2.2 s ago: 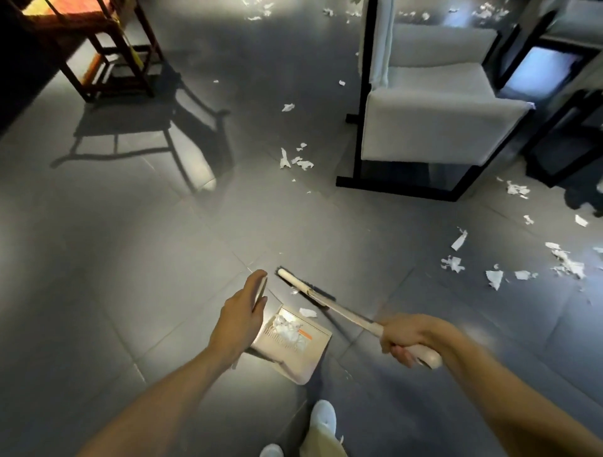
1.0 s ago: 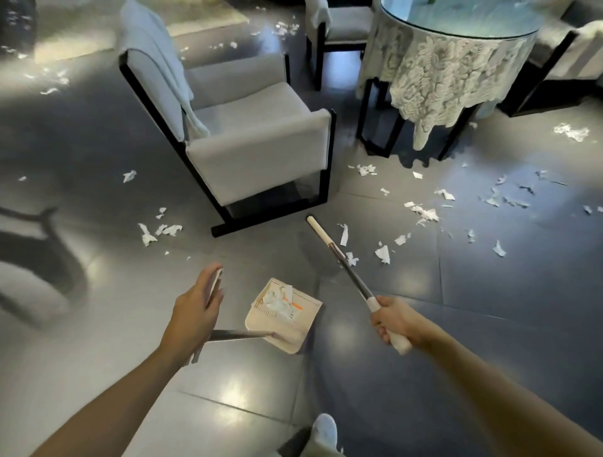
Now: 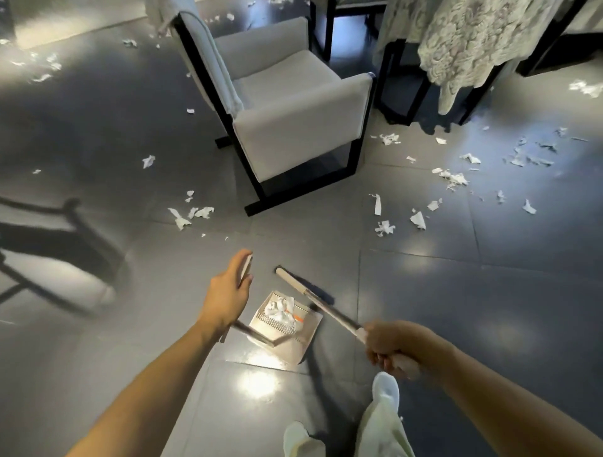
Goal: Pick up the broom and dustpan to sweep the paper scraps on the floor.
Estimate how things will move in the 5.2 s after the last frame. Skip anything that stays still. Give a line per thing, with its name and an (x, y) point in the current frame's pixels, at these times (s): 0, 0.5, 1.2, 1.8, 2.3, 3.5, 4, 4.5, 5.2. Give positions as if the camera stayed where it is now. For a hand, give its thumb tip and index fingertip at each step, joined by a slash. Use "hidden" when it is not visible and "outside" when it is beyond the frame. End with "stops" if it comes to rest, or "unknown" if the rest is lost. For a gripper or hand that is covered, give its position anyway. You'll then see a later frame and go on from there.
long-handled broom with white grip: (328, 308) (388, 237) (474, 158) (457, 153) (430, 143) (480, 100) (565, 98) (597, 113) (530, 78)
beige long-handled dustpan: (283, 330) (328, 263) (396, 161) (398, 139) (400, 140) (416, 117) (491, 87) (510, 84) (508, 70)
bunch of white paper scraps: (281, 312) (325, 250) (396, 154) (401, 133) (401, 129) (421, 110) (496, 81) (514, 80) (514, 66)
left hand: (250, 273)/(250, 252) (301, 221)/(303, 202) (369, 136)/(378, 119) (386, 112)/(395, 97) (397, 106)/(403, 94) (410, 89)/(417, 76) (477, 61)/(487, 46) (505, 54)/(512, 46) (510, 45)/(517, 36)
right hand: (365, 346)/(367, 357) (438, 280)/(419, 274) (488, 193)/(479, 194) (466, 180)/(460, 182) (451, 160)/(442, 169) (502, 131)/(496, 118) (570, 121)/(564, 119) (602, 132)/(596, 136) (538, 94)/(530, 95)

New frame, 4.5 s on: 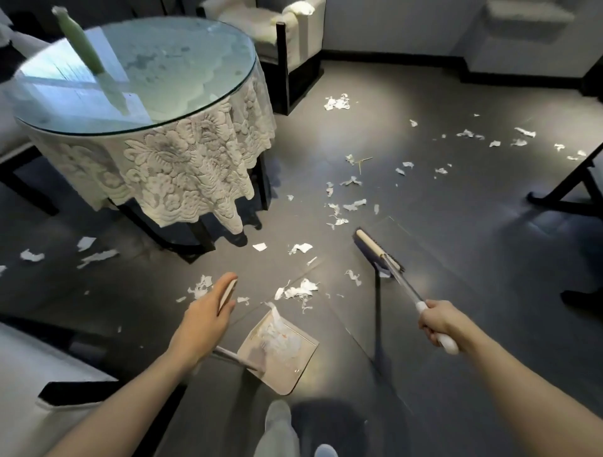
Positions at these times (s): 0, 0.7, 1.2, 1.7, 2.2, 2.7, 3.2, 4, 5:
long-handled broom with white grip: (398, 276) (295, 304) (294, 319) (308, 370) outside outside hidden hidden hidden
beige long-handled dustpan: (276, 354) (258, 315) (248, 331) (233, 416) outside hidden hidden hidden hidden
bunch of white paper scraps: (277, 336) (261, 299) (242, 308) (228, 389) outside hidden hidden hidden hidden
left hand: (234, 298)/(235, 273) (233, 262)/(233, 242) (218, 282)/(216, 259) (166, 376)/(155, 344) outside unknown
right hand: (428, 324)/(420, 314) (325, 356)/(316, 351) (362, 376)/(336, 351) outside/(350, 431) outside outside unknown

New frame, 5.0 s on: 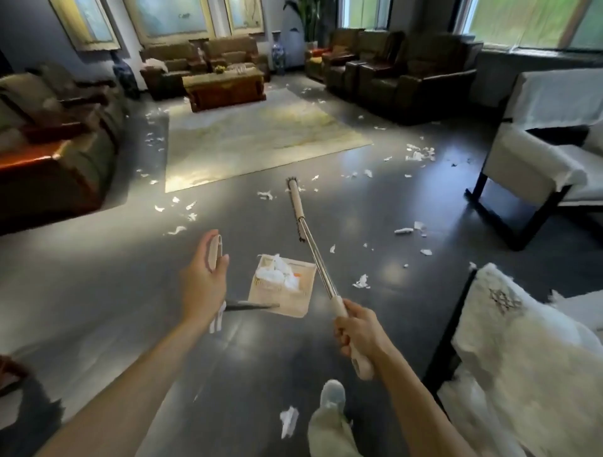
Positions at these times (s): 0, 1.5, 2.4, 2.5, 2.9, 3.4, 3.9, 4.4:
long-handled broom with white grip: (317, 254) (414, 67) (477, 58) (484, 54) (497, 49) (508, 45) (524, 45) (526, 35)
beige long-handled dustpan: (281, 289) (393, 73) (457, 58) (465, 54) (482, 44) (497, 35) (511, 36) (514, 42)
bunch of white paper scraps: (278, 273) (394, 72) (459, 58) (467, 54) (483, 44) (499, 34) (514, 37) (515, 42)
left hand: (224, 256)/(217, 234) (381, 64)/(381, 58) (451, 48)/(452, 43) (458, 45)/(459, 40) (475, 36)/(477, 30) (495, 29)/(500, 24) (507, 44)/(515, 40) (505, 51)/(512, 49)
right hand: (337, 323)/(327, 312) (407, 88)/(407, 81) (470, 69)/(471, 67) (477, 65)/(479, 61) (490, 59)/(490, 57) (496, 55)/(497, 52) (511, 53)/(513, 52) (514, 45)/(516, 43)

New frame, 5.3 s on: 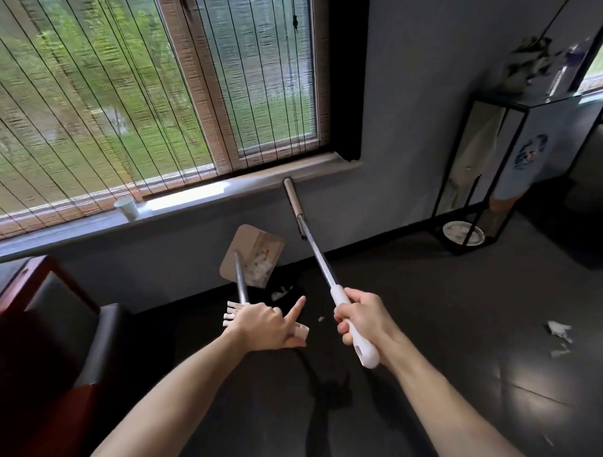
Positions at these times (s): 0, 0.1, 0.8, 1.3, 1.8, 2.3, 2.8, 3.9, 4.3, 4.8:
long-handled broom with white grip: (318, 253) (319, 254) (349, 262) (352, 263) (375, 260) (435, 317) outside hidden hidden hidden
beige long-handled dustpan: (251, 257) (256, 258) (266, 260) (282, 271) (281, 279) (367, 416) outside hidden hidden hidden
bunch of white paper scraps: (261, 264) (264, 267) (295, 286) hidden hidden hidden hidden hidden hidden hidden
left hand: (306, 344)/(307, 291) (305, 355)/(308, 302) (317, 326)/(318, 276) (328, 353)/(326, 306) (300, 183)/(274, 148) (364, 292)/(375, 260) outside unknown
right hand: (338, 316)/(327, 304) (341, 320)/(330, 305) (370, 324)/(364, 314) (374, 323)/(365, 312) (392, 318)/(386, 310) (431, 394)/(436, 366) outside unknown

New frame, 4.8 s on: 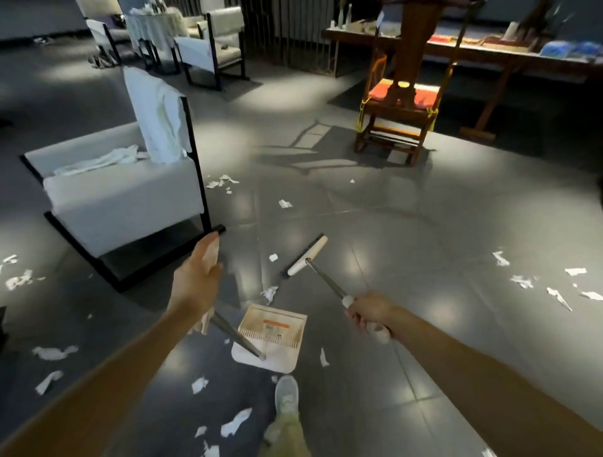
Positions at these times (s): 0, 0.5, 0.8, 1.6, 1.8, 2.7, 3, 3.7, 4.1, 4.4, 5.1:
long-handled broom with white grip: (326, 278) (310, 150) (308, 120) (249, 73) (232, 70) (122, 59) (66, 62) outside outside outside outside
beige long-handled dustpan: (269, 339) (283, 174) (288, 135) (250, 80) (233, 76) (135, 63) (87, 67) outside outside outside outside
left hand: (216, 262)/(215, 230) (260, 131)/(264, 112) (263, 104)/(265, 89) (224, 62)/(218, 53) (206, 58)/(199, 51) (107, 54)/(96, 48) (54, 58)/(42, 53) outside outside outside outside
right hand: (353, 319)/(352, 318) (332, 166)/(330, 160) (328, 131)/(325, 132) (267, 79)/(263, 81) (248, 74)/(246, 77) (139, 61)/(137, 62) (85, 62)/(82, 66) outside outside outside outside

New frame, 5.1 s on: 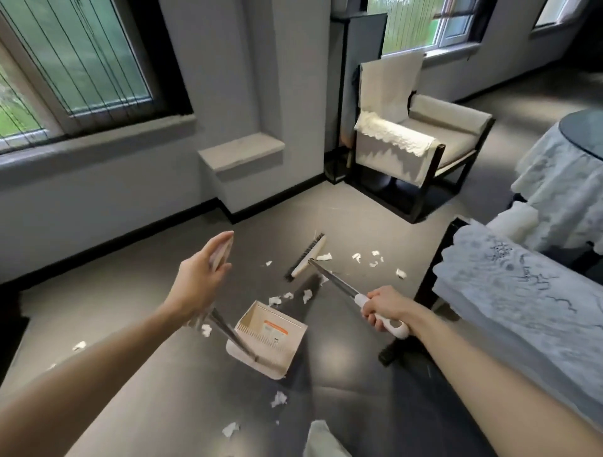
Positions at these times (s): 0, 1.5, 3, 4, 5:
long-handled broom with white grip: (334, 279) (388, 198) (334, 202) (238, 210) (190, 212)
beige long-handled dustpan: (266, 340) (322, 156) (285, 154) (199, 165) (157, 177)
left hand: (230, 261)/(232, 229) (317, 127)/(326, 115) (284, 131)/(292, 116) (209, 142)/(218, 131) (176, 157)/(183, 149)
right hand: (365, 316)/(360, 307) (379, 215)/(384, 219) (328, 213)/(326, 218) (221, 223)/(224, 225) (169, 222)/(176, 228)

